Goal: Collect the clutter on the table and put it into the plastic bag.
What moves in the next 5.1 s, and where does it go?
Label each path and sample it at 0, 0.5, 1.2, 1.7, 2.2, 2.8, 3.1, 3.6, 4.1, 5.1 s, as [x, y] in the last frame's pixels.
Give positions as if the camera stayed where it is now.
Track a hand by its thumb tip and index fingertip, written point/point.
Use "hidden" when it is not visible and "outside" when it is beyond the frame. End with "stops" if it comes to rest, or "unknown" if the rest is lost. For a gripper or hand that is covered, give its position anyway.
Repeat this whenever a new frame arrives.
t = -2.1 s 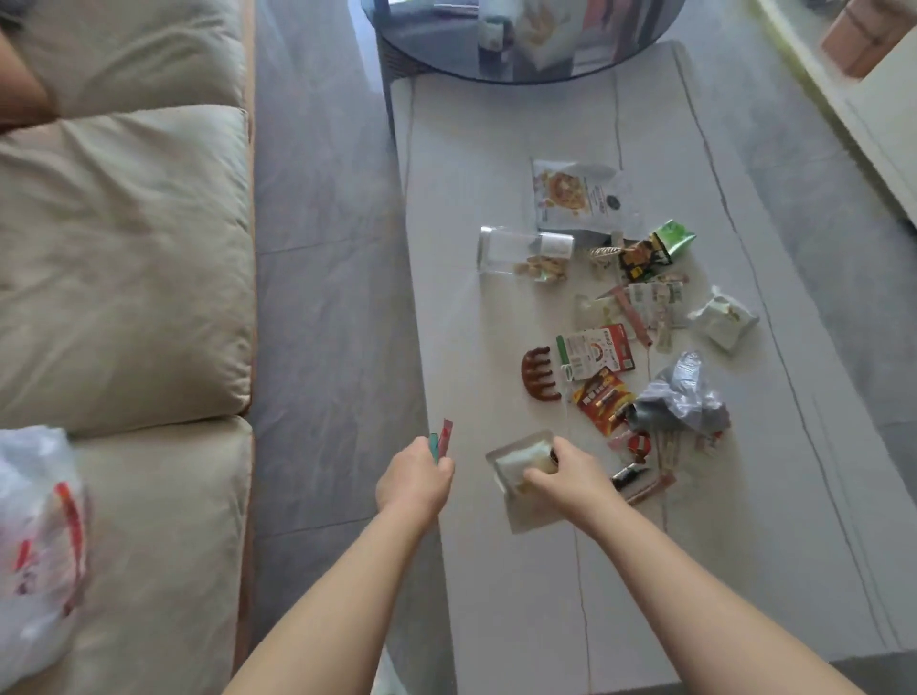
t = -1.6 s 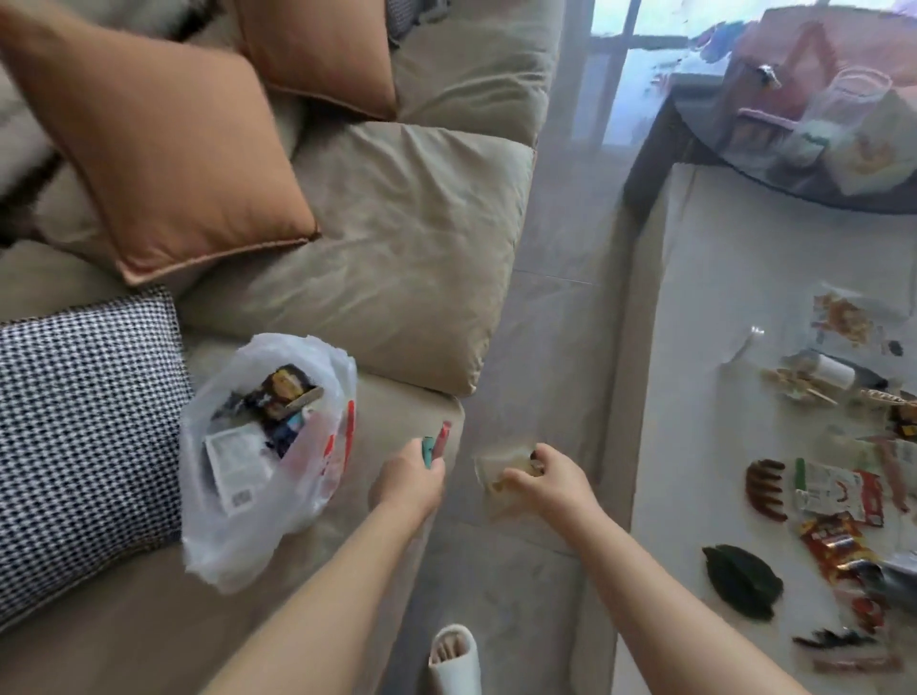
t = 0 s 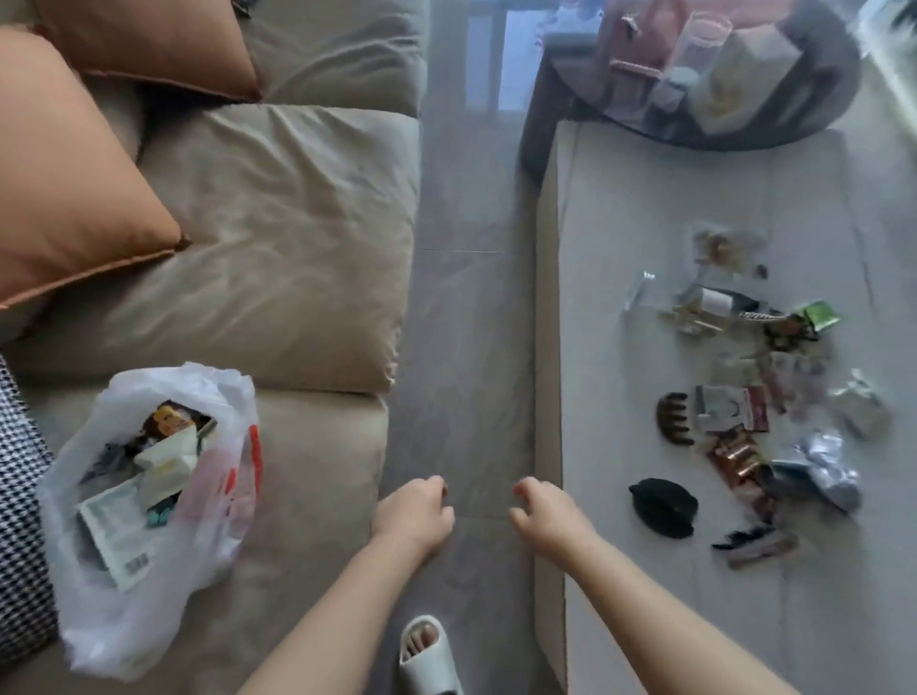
black clip and pink sachet bunch: [754, 545] [754, 545] [754, 545] [764, 541] [756, 545] [745, 540] [714, 505] [533, 457] [271, 467] [128, 469]
small clear packet with red end: [834, 524] [834, 524] [834, 524] [834, 524] [834, 518] [811, 546] [770, 524] [585, 468] [312, 464] [154, 468]
left hand: [448, 497]/[445, 483] [674, 557]/[650, 538] [781, 561]/[772, 532] [757, 557]/[762, 529] [741, 546]/[746, 513] [721, 548]/[728, 538] [694, 513]/[696, 507] [539, 474]/[527, 458] [276, 485]/[271, 472] [151, 497]/[155, 482]
right hand: [513, 504]/[515, 488] [758, 590]/[751, 560] [825, 578]/[801, 539] [837, 563]/[846, 560] [828, 521]/[844, 530] [813, 559]/[818, 565] [771, 538]/[774, 542] [586, 492]/[584, 495] [316, 490]/[309, 498] [196, 491]/[205, 489]

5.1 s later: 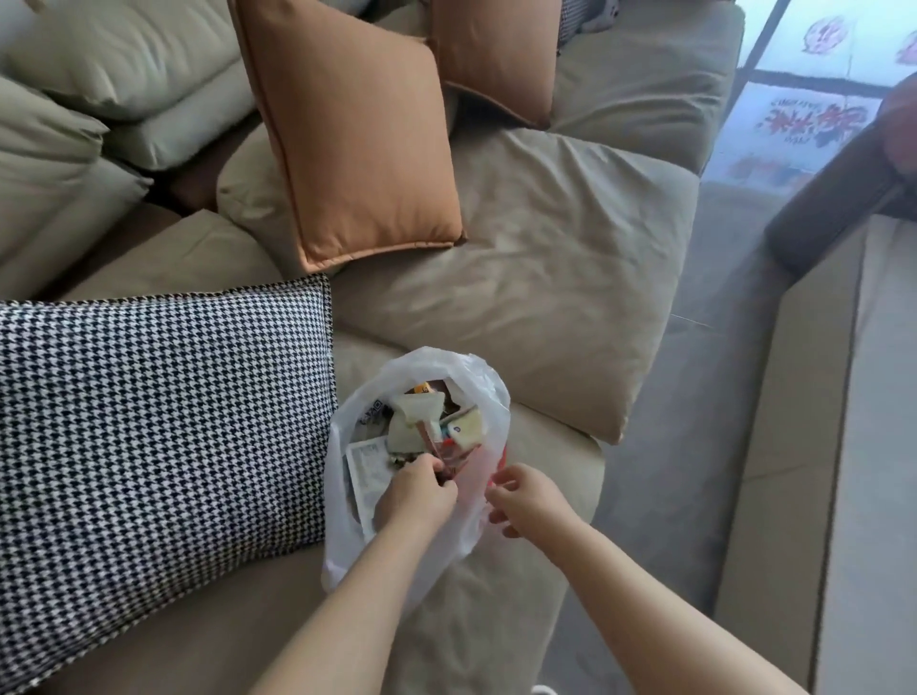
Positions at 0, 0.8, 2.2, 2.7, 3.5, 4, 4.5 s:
left hand: [446, 475]/[440, 460] [844, 685]/[783, 652] outside outside outside outside outside
right hand: [495, 490]/[492, 488] outside/[893, 693] outside outside outside outside outside

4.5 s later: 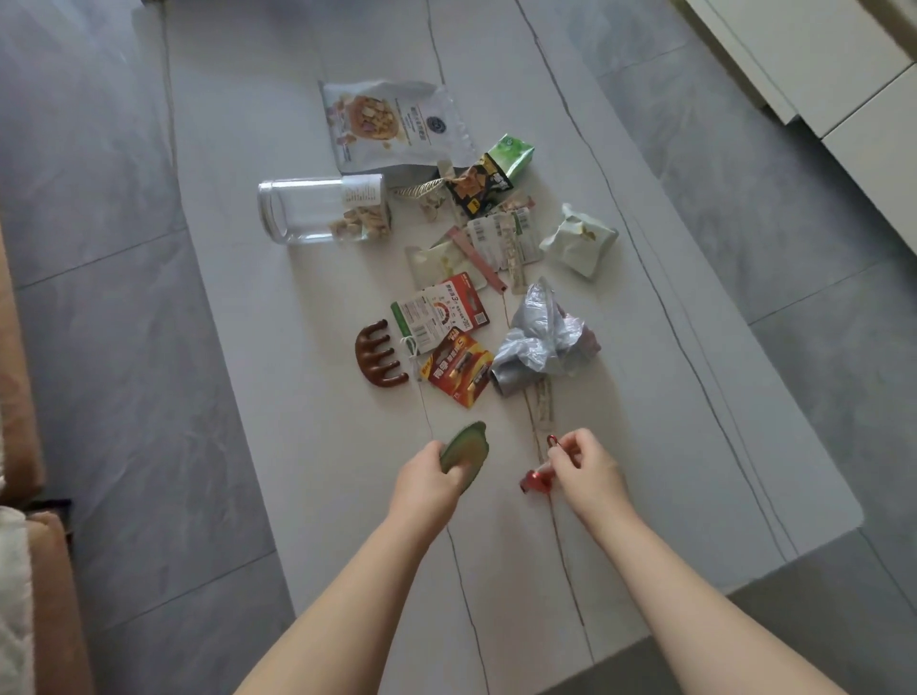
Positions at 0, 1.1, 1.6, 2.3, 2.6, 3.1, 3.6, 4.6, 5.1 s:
dark green leaf-shaped dish: [464, 454] [396, 501] [9, 625] outside outside outside stops
red round keychain: [536, 481] [472, 458] outside outside outside outside hidden hidden hidden
pink stick sachet: [552, 447] [457, 469] outside outside outside outside hidden hidden hidden
left hand: [459, 458]/[459, 461] [379, 505]/[377, 514] outside outside outside outside outside/[11, 611] [460, 420]/[456, 394] [456, 369]/[440, 328]
right hand: [555, 450]/[555, 459] [444, 462]/[453, 447] outside outside outside outside [71, 650]/[111, 581] [554, 375]/[526, 315] [523, 382]/[504, 348]

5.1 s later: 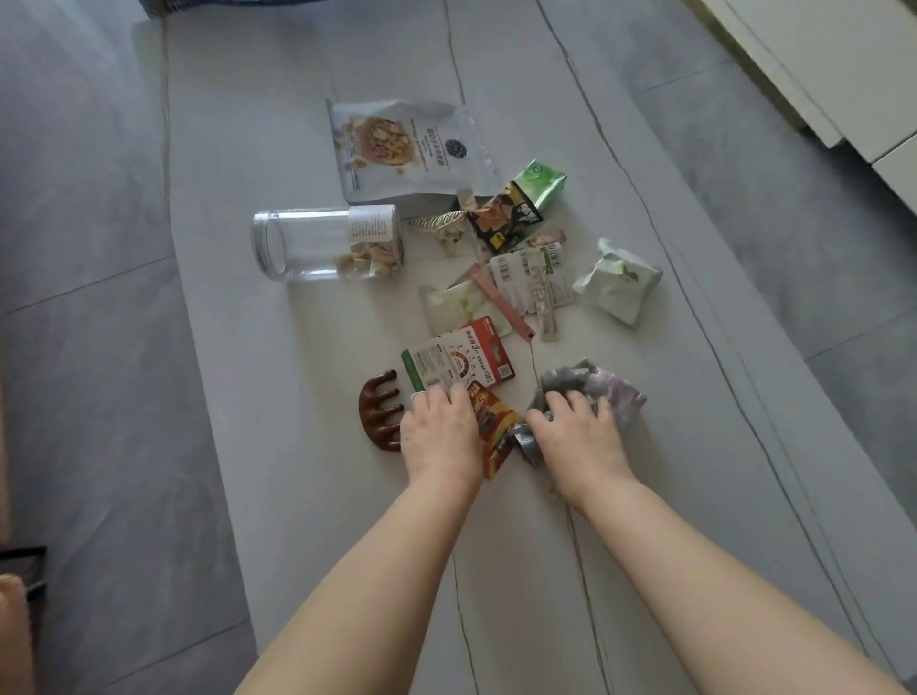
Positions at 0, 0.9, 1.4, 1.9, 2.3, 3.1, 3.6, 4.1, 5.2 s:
crumpled silver foil bag: [580, 401] [360, 459] outside outside outside outside stops
orange and red battery pack: [490, 426] [141, 504] outside outside outside hidden hidden hidden hidden
beige stick sachet: [562, 462] [562, 462] [562, 462] [562, 462] [562, 462] [562, 462] [562, 462] [562, 462] [559, 439]
left hand: [475, 432]/[457, 382] [126, 529]/[89, 513] outside unknown
right hand: [555, 450]/[532, 406] [319, 506]/[292, 452] outside unknown

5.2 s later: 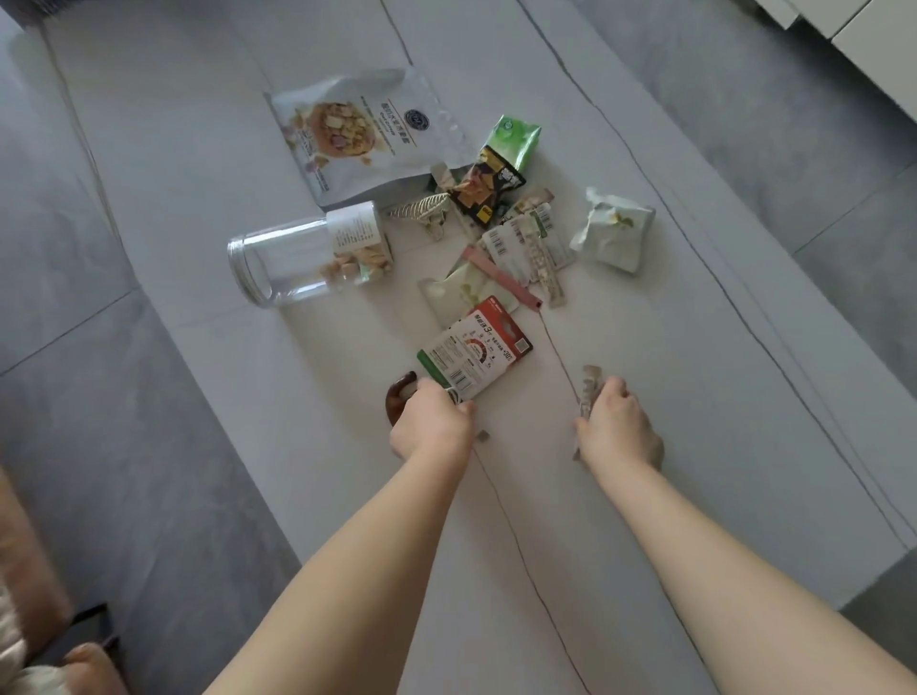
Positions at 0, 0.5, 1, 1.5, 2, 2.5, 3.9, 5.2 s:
brown wide-tooth massage comb: [403, 398] [431, 425] [427, 419] [444, 433] [432, 543] outside outside hidden
white, red and green battery card: [474, 350] [474, 350] [473, 367] [495, 407] [513, 490] outside outside hidden
beige stick sachet: [587, 401] [503, 351] [459, 382] [496, 394] [516, 486] outside hidden hidden
left hand: [460, 399]/[437, 398] [408, 386]/[408, 388] [422, 410]/[396, 394] [458, 429]/[414, 413] [415, 515]/[392, 514] outside outside [5, 674]/[40, 638]
right hand: [582, 412]/[609, 395] [516, 369]/[518, 351] [509, 392]/[440, 321] [474, 432]/[517, 374] [478, 530]/[531, 448] outside outside [150, 587]/[218, 523]

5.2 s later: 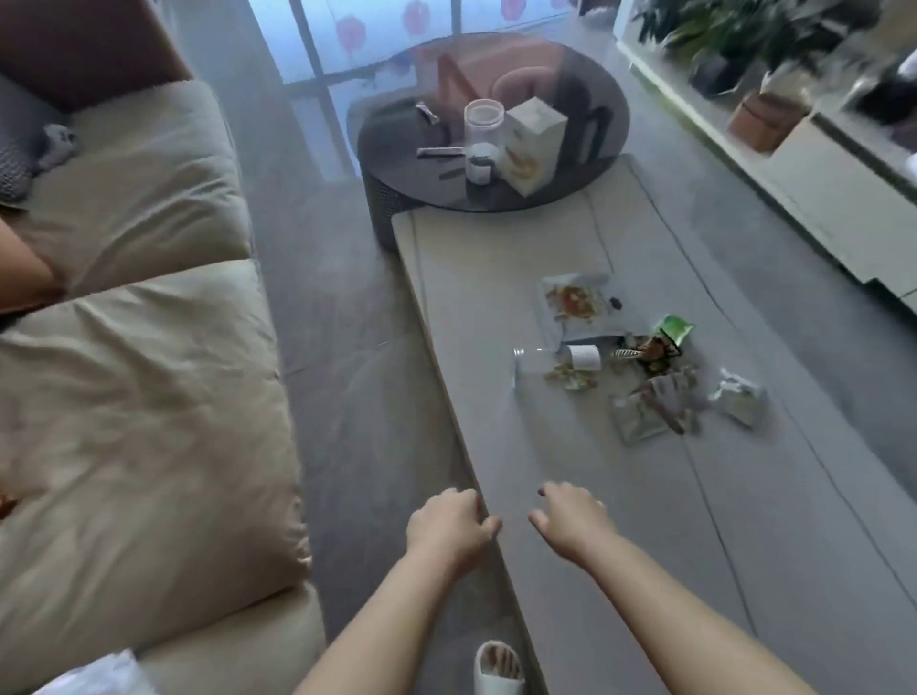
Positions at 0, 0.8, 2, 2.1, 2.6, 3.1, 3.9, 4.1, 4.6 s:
flat pale green snack pouch: [639, 416] [639, 416] [628, 431] [625, 430] [522, 409] [203, 541] outside outside outside
pink and beige stick sachet bunch: [666, 410] [666, 410] [642, 427] [638, 431] [549, 405] [270, 501] outside outside outside
left hand: [497, 514]/[479, 513] [613, 410]/[598, 400] [628, 438]/[608, 416] [620, 435]/[604, 414] [523, 410]/[500, 399] [227, 526]/[208, 536] outside outside [206, 632]/[212, 630]
right hand: [530, 505]/[542, 490] [644, 426]/[654, 424] [654, 439]/[658, 435] [652, 445]/[653, 439] [559, 423]/[556, 403] [251, 537]/[245, 518] outside outside [238, 616]/[247, 594]

